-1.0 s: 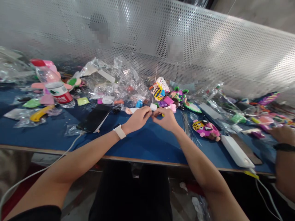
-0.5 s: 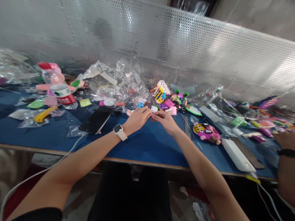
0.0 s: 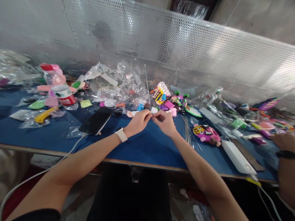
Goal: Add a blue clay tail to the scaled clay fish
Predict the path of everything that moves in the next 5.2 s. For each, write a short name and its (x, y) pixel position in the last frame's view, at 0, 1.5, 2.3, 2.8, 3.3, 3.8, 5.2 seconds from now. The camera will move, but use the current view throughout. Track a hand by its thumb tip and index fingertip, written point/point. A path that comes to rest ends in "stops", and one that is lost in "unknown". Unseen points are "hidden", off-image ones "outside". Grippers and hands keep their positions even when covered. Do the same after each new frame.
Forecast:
thin metal wire: (148, 89) (151, 109) (145, 87) (148, 100) (152, 82) hidden (150, 91)
left hand: (152, 114)/(149, 119) (153, 113)/(150, 120) (152, 112)/(150, 118) (153, 112)/(150, 118) (153, 114)/(151, 119) (154, 121)/(153, 120) (154, 119)/(152, 123)
right hand: (150, 118)/(153, 117) (154, 118)/(152, 120) (153, 117)/(154, 116) (153, 116)/(153, 116) (156, 116)/(154, 120) (155, 120)/(155, 121) (155, 121)/(156, 122)

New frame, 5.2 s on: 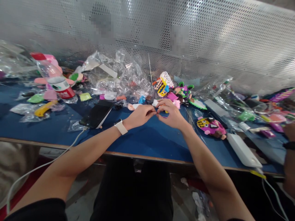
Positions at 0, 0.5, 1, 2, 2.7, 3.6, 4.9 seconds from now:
thin metal wire: (152, 82) (154, 107) (155, 109) (154, 109) (154, 112) stops
left hand: (156, 112)/(153, 116) (156, 113)/(152, 118) (159, 114)/(153, 118) (157, 105)/(153, 111) (154, 104)/(152, 111) (157, 105)/(155, 110) (159, 105)/(153, 111)
right hand: (157, 114)/(158, 115) (156, 114)/(156, 116) (158, 116)/(159, 116) (156, 109)/(156, 109) (155, 108)/(157, 108) stops

